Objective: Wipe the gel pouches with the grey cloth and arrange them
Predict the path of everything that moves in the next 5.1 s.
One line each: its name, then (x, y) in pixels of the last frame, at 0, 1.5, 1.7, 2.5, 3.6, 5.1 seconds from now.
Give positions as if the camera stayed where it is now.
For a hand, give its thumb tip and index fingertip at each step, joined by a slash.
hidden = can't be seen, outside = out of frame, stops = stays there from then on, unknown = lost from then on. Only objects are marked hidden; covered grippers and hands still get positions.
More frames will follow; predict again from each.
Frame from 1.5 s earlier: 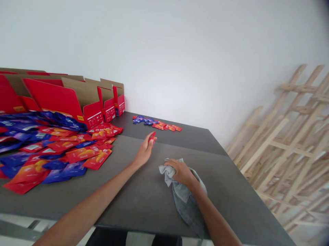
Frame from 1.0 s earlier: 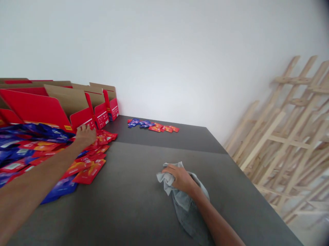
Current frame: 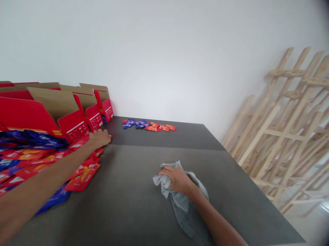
red gel pouch: (151, 128) (159, 151) (164, 162) (163, 170) (165, 164) (162, 166)
left hand: (115, 134)/(109, 134) (156, 146)/(164, 151) (161, 162)/(168, 168) (163, 163)/(169, 165) (161, 162)/(167, 166) (160, 159)/(163, 157)
right hand: (168, 181)/(158, 177) (169, 171)/(162, 164) (168, 171)/(161, 167) (176, 165)/(170, 158) unknown

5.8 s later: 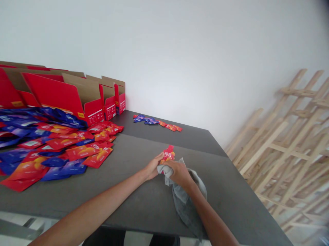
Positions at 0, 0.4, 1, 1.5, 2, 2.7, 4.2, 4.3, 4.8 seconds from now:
grey cloth: (184, 194) (185, 194) (185, 194) (185, 194) (184, 194) (184, 193) (182, 190) (181, 189) (181, 181)
red gel pouch: (167, 158) (168, 161) (166, 159) (166, 161) (165, 161) (126, 147) (115, 142) stops
left hand: (166, 153)/(172, 155) (168, 155)/(173, 156) (166, 154)/(172, 155) (166, 154)/(171, 154) (166, 154)/(170, 153) (136, 145)/(133, 138) (160, 138)/(165, 136) (164, 136)/(168, 132) (168, 129)/(167, 125)
right hand: (170, 169)/(162, 165) (173, 166)/(167, 162) (171, 168)/(164, 164) (174, 165)/(168, 160) (173, 166)/(166, 162) (173, 168)/(165, 164) (169, 171)/(163, 166) stops

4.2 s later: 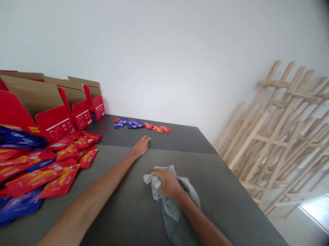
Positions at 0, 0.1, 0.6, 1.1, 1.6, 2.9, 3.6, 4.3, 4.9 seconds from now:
grey cloth: (172, 204) (171, 202) (171, 193) (170, 198) (173, 207) (174, 206) (176, 205) stops
red gel pouch: (149, 126) (149, 126) (149, 125) (146, 132) (155, 157) (156, 163) (156, 171) (156, 177) (152, 185)
left hand: (147, 144)/(152, 140) (151, 140)/(155, 136) (155, 132)/(154, 127) (149, 134)/(147, 131) (149, 159)/(154, 153) (151, 167)/(157, 161) (155, 169)/(160, 165) (156, 169)/(163, 170) (157, 175)/(160, 171)
right hand: (156, 183)/(149, 177) (156, 183)/(149, 177) (155, 187)/(150, 178) (156, 181)/(150, 174) (159, 176)/(152, 169) (159, 181)/(150, 177) (163, 174)/(157, 171) stops

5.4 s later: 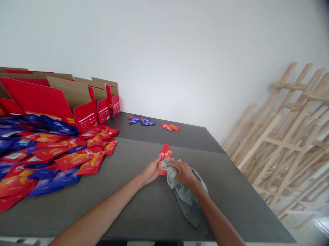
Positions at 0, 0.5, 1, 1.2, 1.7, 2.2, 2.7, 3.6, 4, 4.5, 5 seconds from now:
grey cloth: (186, 195) (186, 194) (186, 194) (187, 193) (186, 194) (186, 193) (186, 193) (185, 194) (185, 194) (182, 192) (179, 178)
red gel pouch: (165, 159) (166, 163) (166, 163) (166, 165) (165, 164) (166, 163) (166, 159) (106, 142) (107, 146) stops
red gel pouch: (91, 163) (91, 163) (91, 163) (91, 163) (91, 163) (91, 163) (91, 163) (76, 170) (82, 175) stops
left hand: (163, 155)/(171, 157) (164, 157)/(174, 159) (165, 157)/(175, 160) (167, 158)/(176, 160) (166, 158)/(174, 159) (166, 157)/(174, 159) (165, 155)/(172, 154) (115, 144)/(113, 143) (124, 148)/(126, 143) (162, 141)/(166, 140) (171, 133)/(173, 128)
right hand: (173, 170)/(166, 166) (170, 172)/(164, 170) (170, 173)/(164, 172) (173, 164)/(170, 162) (170, 170)/(167, 168) (169, 171)/(166, 170) (167, 175)/(164, 173) (166, 173)/(164, 170) (166, 173)/(162, 170) (167, 177)/(160, 170) (165, 183)/(160, 173)

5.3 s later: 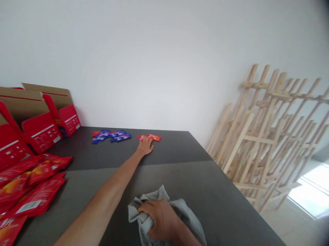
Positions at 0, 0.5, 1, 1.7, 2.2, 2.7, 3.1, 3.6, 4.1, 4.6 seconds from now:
grey cloth: (166, 219) (165, 220) (167, 229) (170, 238) (169, 244) (171, 242) (172, 239) (173, 238) (168, 245) outside
red gel pouch: (144, 138) (137, 141) (127, 145) (147, 190) (143, 194) (145, 196) (143, 204) (143, 203) (143, 203) (143, 198)
left hand: (153, 146)/(153, 141) (146, 143)/(142, 140) (130, 148)/(130, 144) (137, 199)/(147, 184) (136, 199)/(151, 192) (139, 198)/(151, 195) (141, 198)/(152, 193) (140, 199)/(151, 188) (140, 202)/(144, 183) (140, 195)/(144, 182)
right hand: (146, 229)/(136, 216) (145, 225)/(137, 216) (143, 218)/(137, 210) (151, 205)/(142, 199) (148, 215)/(137, 214) (149, 211)/(140, 209) (159, 193)/(154, 187) (157, 194)/(152, 188) (160, 188)/(158, 186) (156, 190)/(154, 187)

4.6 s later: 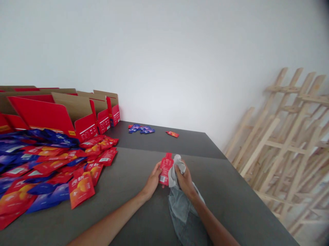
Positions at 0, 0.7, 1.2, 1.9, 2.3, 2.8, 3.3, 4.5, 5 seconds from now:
grey cloth: (183, 203) (182, 203) (181, 205) (181, 207) (182, 209) (180, 207) (177, 192) (180, 205) (181, 205)
red gel pouch: (166, 169) (170, 175) (166, 171) (164, 170) (134, 162) (111, 167) hidden (112, 165) (112, 165)
blue gel pouch: hidden hidden hidden hidden hidden hidden (139, 131) (148, 155) (146, 162)
left hand: (164, 167)/(166, 162) (173, 180)/(179, 175) (168, 175)/(174, 170) (167, 174)/(170, 169) (138, 163)/(132, 162) (130, 158)/(130, 149) (144, 137)/(143, 135) (156, 166)/(154, 168) (142, 171)/(152, 163)
right hand: (176, 165)/(174, 164) (177, 165)/(176, 164) (170, 170)/(168, 169) (167, 174)/(166, 174) (164, 180)/(163, 179) (163, 182)/(161, 178) (164, 182)/(163, 180) (164, 178)/(164, 180) (167, 172)/(167, 175)

